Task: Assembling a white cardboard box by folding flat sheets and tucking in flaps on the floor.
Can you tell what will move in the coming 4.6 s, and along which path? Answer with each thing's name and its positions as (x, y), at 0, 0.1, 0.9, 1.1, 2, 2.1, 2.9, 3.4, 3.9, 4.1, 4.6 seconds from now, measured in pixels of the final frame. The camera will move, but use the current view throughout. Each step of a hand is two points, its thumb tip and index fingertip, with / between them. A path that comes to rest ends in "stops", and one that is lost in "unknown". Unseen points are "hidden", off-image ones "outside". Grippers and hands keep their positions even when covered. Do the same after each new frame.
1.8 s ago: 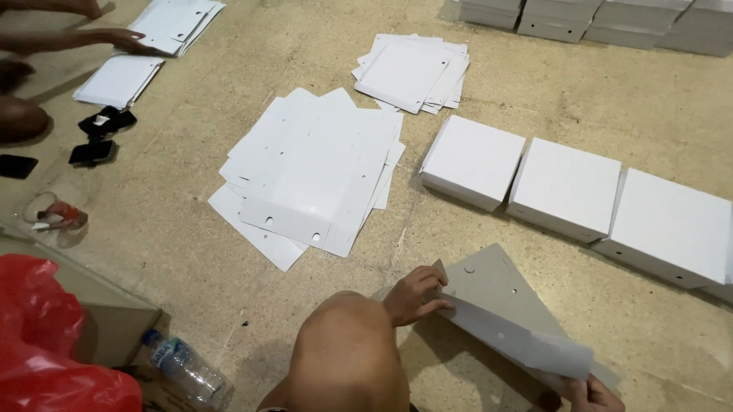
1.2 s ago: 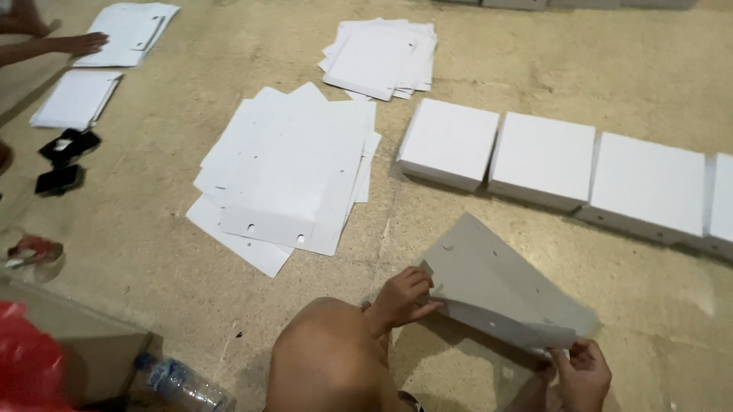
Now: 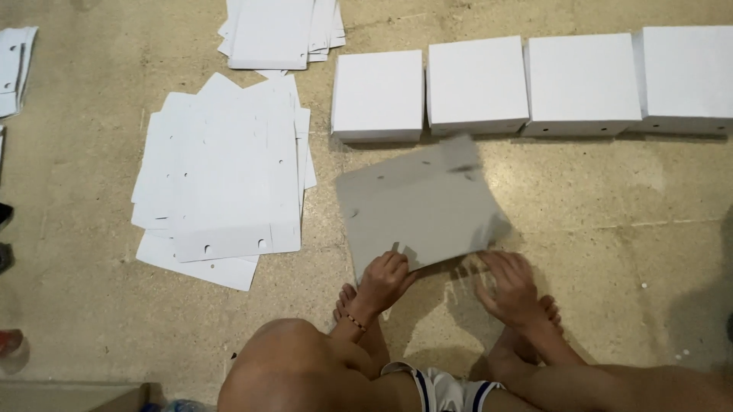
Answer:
grey and white cardboard box blank: (418, 209) (411, 211) (418, 211) (419, 212) (414, 210) (410, 209) (407, 223) (417, 229) (421, 228) (420, 230) (434, 226)
left hand: (419, 269)/(403, 272) (419, 269)/(409, 270) (381, 269)/(385, 261) (381, 269)/(388, 264) (366, 251)/(344, 224) (359, 250)/(338, 220) (398, 310)/(413, 305) (416, 326)/(426, 280) (392, 314)/(416, 263) (393, 316)/(407, 251) (419, 311)/(432, 276)
right hand: (476, 278)/(476, 255) (461, 279)/(471, 247) (464, 266)/(453, 263) (464, 268)/(454, 264) (463, 273)/(465, 243) (469, 261)/(490, 234) (466, 274)/(470, 256) (472, 269)/(469, 263) (447, 279)/(441, 254) (439, 282)/(436, 252) (441, 289)/(449, 253)

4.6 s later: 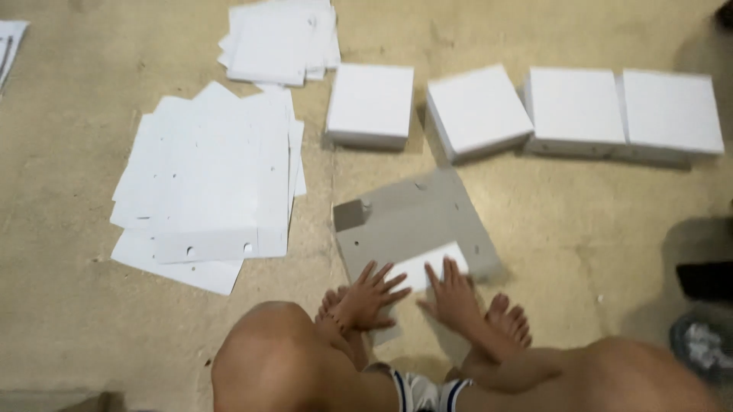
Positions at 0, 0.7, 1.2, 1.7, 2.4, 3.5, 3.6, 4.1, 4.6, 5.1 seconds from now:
grey and white cardboard box blank: (412, 240) (410, 237) (407, 237) (407, 236) (389, 244) (378, 255) (378, 255) (373, 261) (377, 256) (381, 250)
left hand: (398, 322)/(410, 287) (385, 334)/(395, 281) (365, 299)/(368, 292) (360, 275)/(357, 252) (339, 282)/(346, 291) (352, 316)/(337, 315) (354, 315)/(335, 314) (337, 326)/(324, 323) (317, 320)/(322, 312) (313, 301)/(323, 289)
right hand: (419, 301)/(426, 266) (425, 322)/(431, 290) (464, 312)/(471, 271) (465, 270)/(482, 252) (444, 324)/(417, 281) (434, 298)/(436, 297) (432, 293)/(435, 291) (431, 292)/(438, 289) (430, 293)/(439, 289) (433, 295)/(442, 293)

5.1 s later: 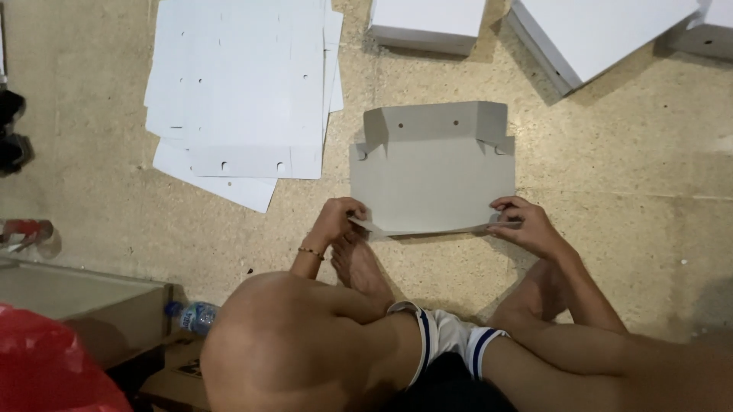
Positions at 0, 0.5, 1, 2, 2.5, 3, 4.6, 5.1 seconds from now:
grey and white cardboard box blank: (433, 175) (432, 175) (431, 174) (431, 167) (429, 173) (418, 187) (425, 179) (427, 181)
left hand: (352, 225)/(363, 214) (367, 226)/(358, 217) (391, 220)/(411, 209) (418, 252)/(427, 221) (389, 214)/(386, 214) (332, 199)/(351, 187) (423, 261)/(423, 225) (389, 269)/(394, 234)
right hand: (490, 234)/(501, 232) (490, 224)/(505, 223) (483, 216)/(499, 196) (478, 254)/(477, 221) (472, 277)/(471, 254) (477, 250)/(474, 212) (483, 277)/(483, 227) (501, 267)/(498, 233)

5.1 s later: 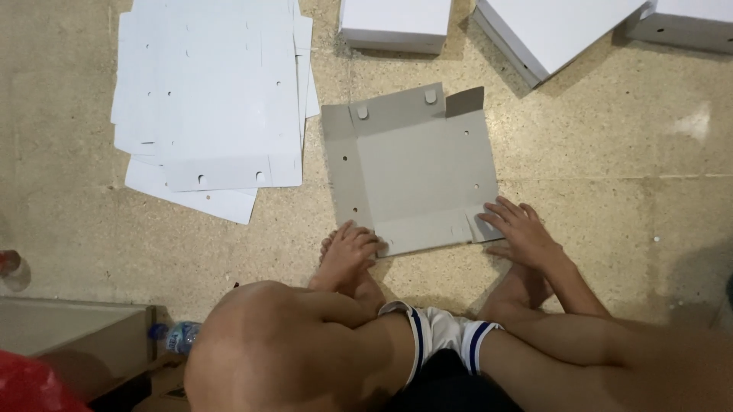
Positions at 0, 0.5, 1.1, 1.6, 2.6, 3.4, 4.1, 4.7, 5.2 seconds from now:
grey and white cardboard box blank: (410, 172) (411, 171) (408, 172) (406, 172) (378, 155) (369, 167) (364, 161) (359, 163) (359, 165)
left hand: (377, 261)/(380, 225) (363, 254)/(375, 239) (384, 225)/(385, 224) (398, 232)/(398, 230) (394, 230)/(381, 218) (355, 223)/(361, 207) (421, 204)/(417, 177) stops
right hand: (486, 252)/(481, 219) (498, 218)/(489, 210) (459, 208)/(461, 206) (440, 219)/(444, 217) (457, 180)/(463, 174) (433, 217)/(439, 231) (449, 182)/(460, 170) (428, 197)/(434, 185) (425, 199)/(431, 188)

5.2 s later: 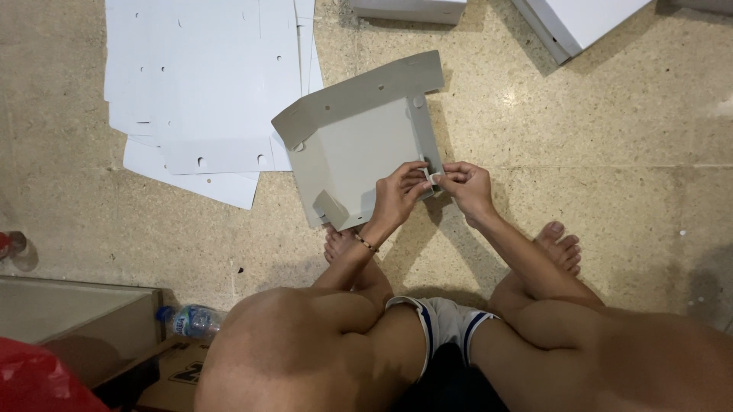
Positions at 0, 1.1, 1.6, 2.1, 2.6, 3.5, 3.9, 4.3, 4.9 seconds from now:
grey and white cardboard box blank: (364, 143) (357, 144) (365, 149) (408, 134) (407, 175) (396, 170) stops
left hand: (429, 183)/(426, 164) (424, 185)/(423, 177) (432, 191)/(435, 175) (412, 221)/(418, 209) (454, 184)/(459, 180) (456, 179)/(464, 170) (455, 183)/(467, 172) (458, 184)/(469, 173) (455, 190)/(471, 173)
right hand: (434, 181)/(440, 168) (431, 183)/(436, 171) (434, 187)/(440, 176) (503, 126)/(491, 123) (510, 125)/(528, 106) (478, 177)/(484, 185) (473, 179)/(478, 180) (472, 183)/(475, 188) (473, 184)/(473, 189)

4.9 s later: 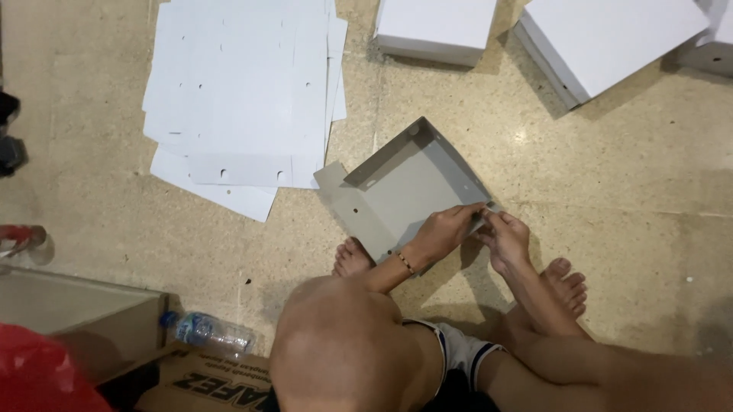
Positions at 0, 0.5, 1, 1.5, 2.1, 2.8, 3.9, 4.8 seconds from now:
grey and white cardboard box blank: (407, 195) (405, 195) (406, 193) (430, 168) (441, 180) (422, 199) (417, 196) (393, 173)
left hand: (469, 218)/(484, 203) (470, 219)/(484, 203) (484, 230)/(486, 208) (454, 230)/(462, 228) (401, 235)/(405, 232) (360, 173)/(350, 148) (433, 256)/(442, 253) (444, 196)/(454, 188)
right hand: (485, 213)/(486, 218) (484, 212)/(484, 215) (490, 214)/(485, 214) (475, 233)/(472, 225) (506, 200)/(538, 179) (503, 231)/(527, 204) (481, 231)/(482, 224) (457, 205)/(457, 201)

